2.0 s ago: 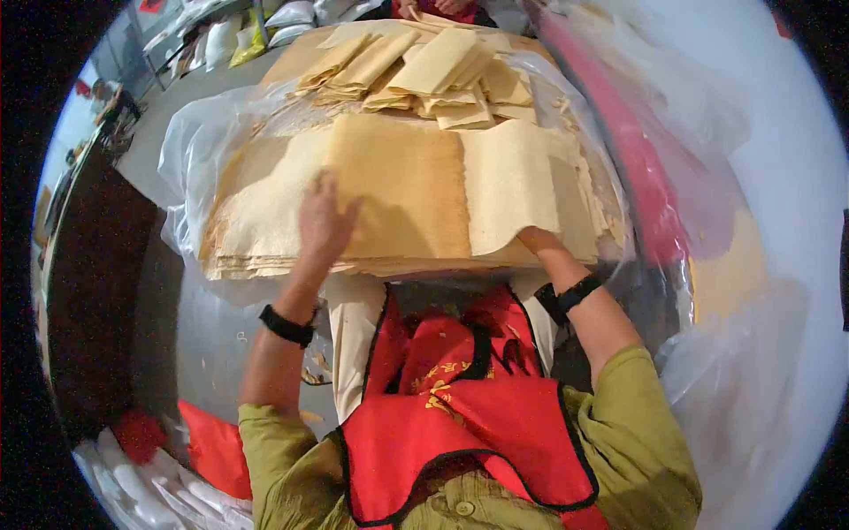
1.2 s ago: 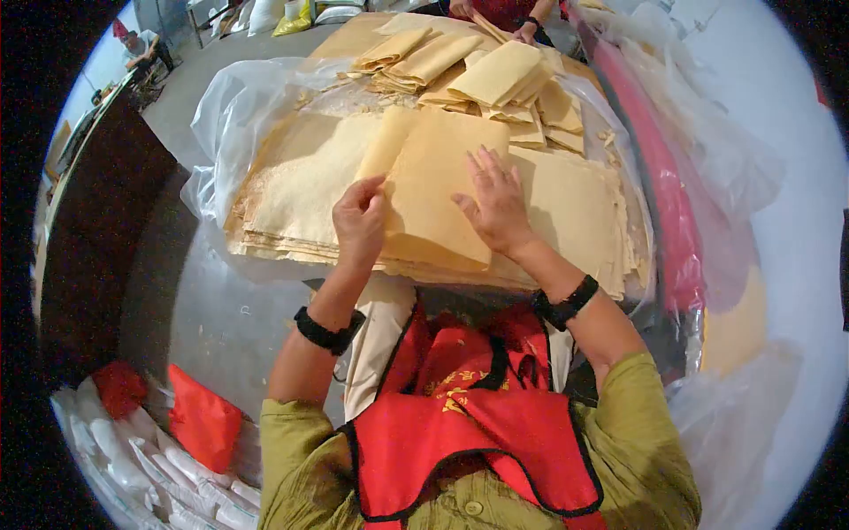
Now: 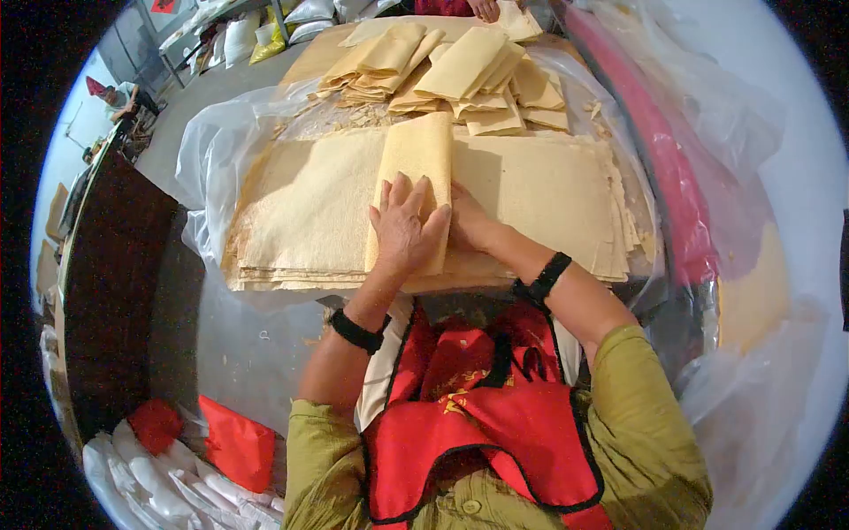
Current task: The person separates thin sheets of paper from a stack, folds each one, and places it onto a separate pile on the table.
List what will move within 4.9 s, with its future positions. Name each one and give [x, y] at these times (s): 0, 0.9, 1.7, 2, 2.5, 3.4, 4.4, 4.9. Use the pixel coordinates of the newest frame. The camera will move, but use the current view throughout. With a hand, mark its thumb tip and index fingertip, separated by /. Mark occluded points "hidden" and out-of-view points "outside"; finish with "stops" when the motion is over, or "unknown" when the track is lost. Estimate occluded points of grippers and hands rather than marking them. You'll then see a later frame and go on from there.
thin yellow paper sheet: [414, 185] [429, 192] [415, 250] [417, 270] [430, 57] [431, 68] stops
thin yellow paper sheet: [332, 199] [332, 199] [332, 199] [332, 199] [332, 199] [332, 199] [480, 186] [391, 190]
left hand: [443, 213]/[423, 181] [400, 201]/[403, 197] [385, 259]/[387, 254] [355, 226]/[369, 224] [364, 193]/[374, 189] [566, 280]/[566, 265] [534, 172]/[533, 175] [329, 247]/[334, 252]
right hand: [427, 211]/[419, 189] [451, 201]/[456, 193] [442, 267]/[439, 267] [448, 283]/[443, 278] [474, 85]/[465, 89] [627, 248]/[618, 245] [566, 240]/[572, 226] [492, 207]/[501, 197]

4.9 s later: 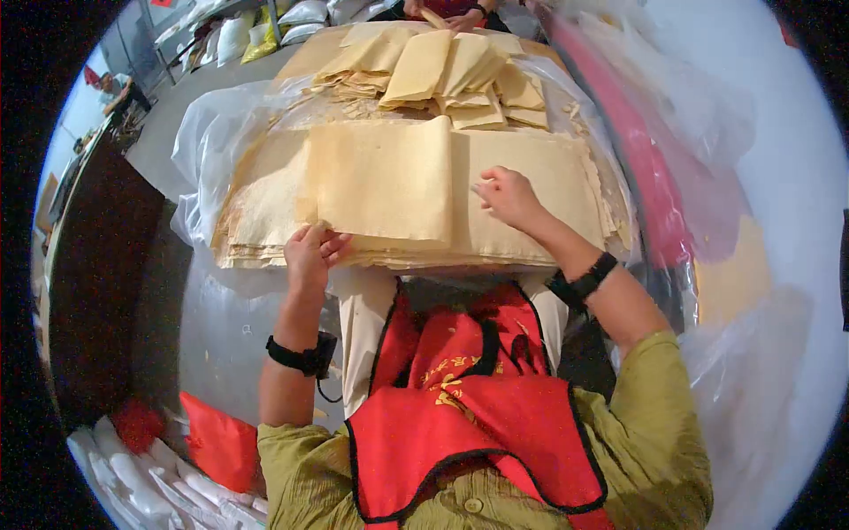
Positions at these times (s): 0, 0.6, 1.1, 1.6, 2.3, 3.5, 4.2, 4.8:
thin yellow paper sheet: [378, 182] [370, 156] [387, 117] [456, 193] [456, 201] [488, 199] [496, 204] [502, 191]
left hand: [320, 221]/[325, 227] [445, 218]/[442, 211] [342, 175]/[334, 165] [316, 158]/[348, 173] [357, 189]/[360, 189] [508, 217]/[497, 193] [490, 182]/[490, 183] [563, 205]/[554, 178]
right hand: [475, 187]/[483, 180] [402, 152]/[403, 151] [454, 90]/[443, 87] [549, 201]/[542, 198] [536, 193]/[546, 178] [532, 205]/[535, 180] [508, 217]/[507, 188] [535, 194]/[529, 182]

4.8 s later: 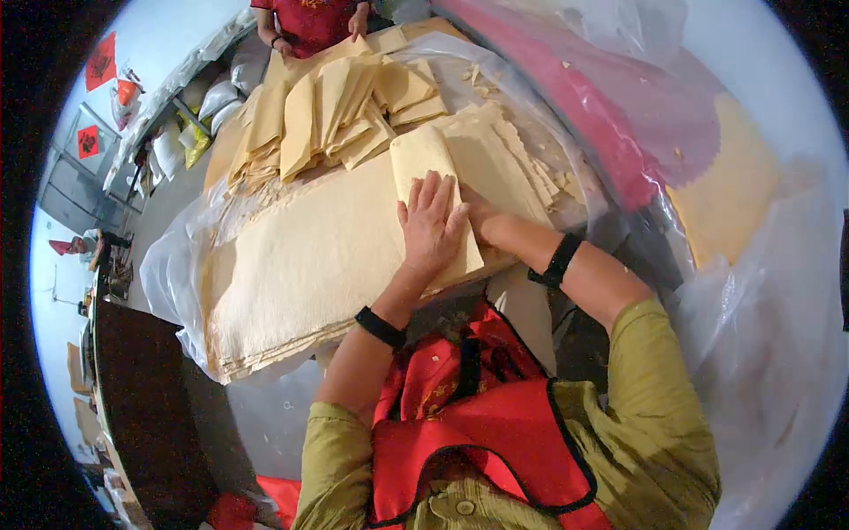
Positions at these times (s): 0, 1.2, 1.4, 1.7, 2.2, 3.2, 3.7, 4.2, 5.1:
thin yellow paper sheet: [432, 199] [422, 225] [416, 257] [338, 185] [285, 122] stops
thin yellow paper sheet: [325, 252] [325, 252] [325, 252] [325, 252] [325, 252] [381, 218] [386, 214] [348, 203] [337, 209]
left hand: [463, 208]/[446, 180] [350, 246]/[358, 240] [290, 257]/[311, 249] [233, 260]/[256, 247] [382, 288]/[368, 269] [441, 275]/[433, 254] [450, 256]/[429, 238] [322, 262]/[333, 254] [258, 292]/[264, 290]
right hand: [438, 205]/[433, 191] [416, 258]/[415, 242] [392, 298]/[399, 285] [331, 238]/[341, 231] [456, 179]/[455, 180] [528, 218]/[534, 207] [434, 160]/[436, 132] [442, 196]/[443, 190] [294, 297]/[296, 255]

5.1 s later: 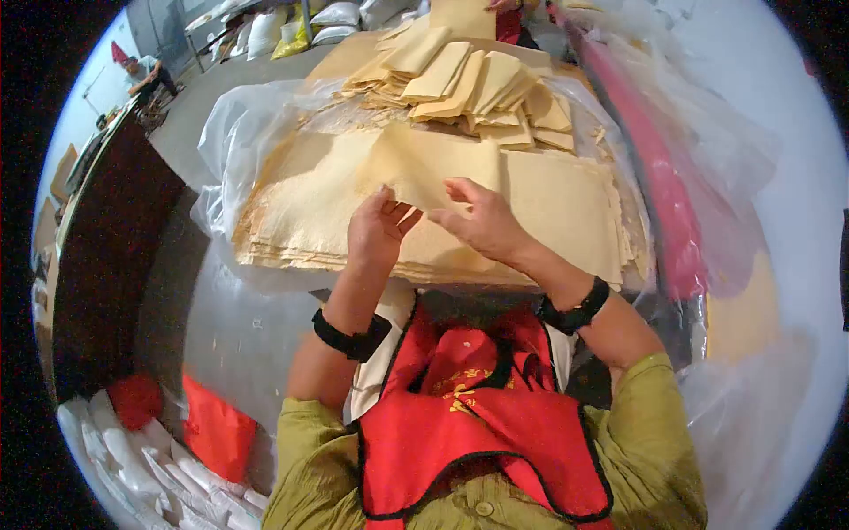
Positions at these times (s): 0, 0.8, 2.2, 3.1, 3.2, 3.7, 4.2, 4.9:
thin yellow paper sheet: [418, 172] [489, 158] [420, 137] [382, 177] [374, 168] [407, 175] [419, 211] [452, 211]
left hand: [382, 190]/[391, 192] [397, 196]/[404, 191] [339, 62]/[349, 56] [437, 252]/[447, 249] [426, 216]/[436, 212] [297, 209]/[325, 188] [313, 190]/[370, 184] [447, 207]/[429, 181]
right hand: [437, 215]/[452, 182] [585, 215]/[581, 213] [614, 242]/[616, 235] [429, 161]/[428, 160] [415, 143]/[415, 142] [501, 169]/[492, 165] [436, 242]/[440, 213] [456, 245]/[460, 217]

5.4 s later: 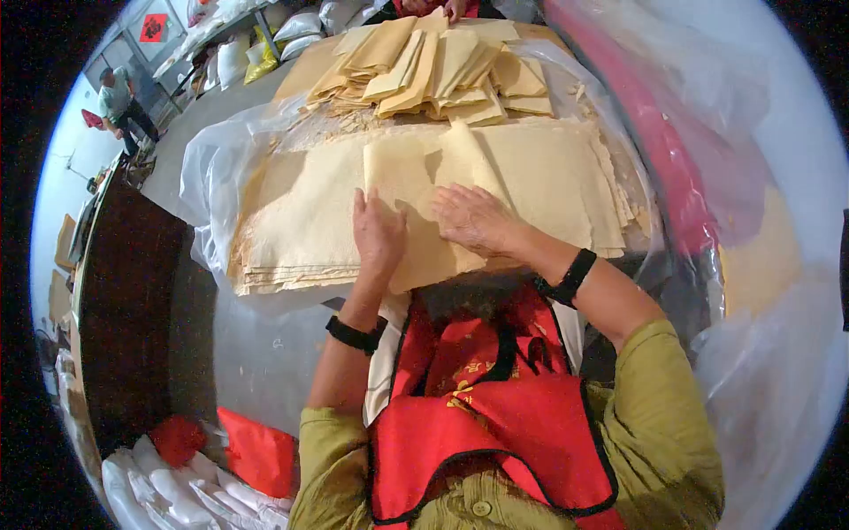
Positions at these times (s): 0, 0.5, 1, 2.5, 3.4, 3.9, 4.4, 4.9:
thin yellow paper sheet: [427, 201] [450, 183] [443, 196] [463, 241] [429, 49] [433, 65] stops
thin yellow paper sheet: [318, 212] [318, 212] [318, 212] [318, 212] [318, 212] [318, 212] [431, 183] [366, 193]
left hand: [402, 212]/[375, 192] [454, 193]/[439, 164] [469, 183]/[460, 164] [430, 199]/[437, 201] [348, 212]/[356, 209] [507, 259]/[505, 229] [504, 233]/[495, 207] [352, 226]/[362, 231]
right hand: [446, 236]/[436, 207] [463, 218]/[451, 198] [466, 226]/[456, 205] [459, 170]/[466, 183] [462, 69]/[464, 72] [592, 210]/[594, 213] [533, 173]/[526, 168] [419, 189]/[434, 191]

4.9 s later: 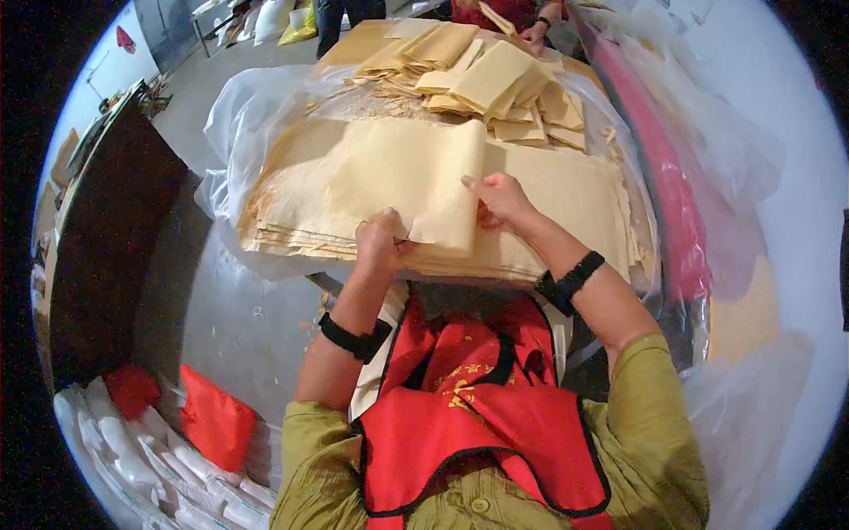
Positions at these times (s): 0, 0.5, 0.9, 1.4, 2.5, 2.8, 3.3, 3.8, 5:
thin yellow paper sheet: [405, 179] [405, 143] [449, 159] [501, 207] [507, 210] [509, 213] [547, 231] [543, 231] [503, 205]
left hand: [391, 206]/[399, 214] [439, 199]/[439, 185] [366, 151]/[388, 141] [355, 158]/[382, 177] [455, 206]/[441, 201] [455, 193]/[450, 194] [519, 226]/[500, 199] [530, 242]/[512, 222] [556, 229]/[550, 198]
right hand: [467, 187]/[477, 193] [451, 134]/[447, 129] [552, 175]/[543, 165] [596, 234]/[590, 230] [507, 240]/[515, 211] [465, 191]/[476, 179] [576, 239]/[584, 222] [572, 244]/[580, 225] [539, 206]/[525, 193]

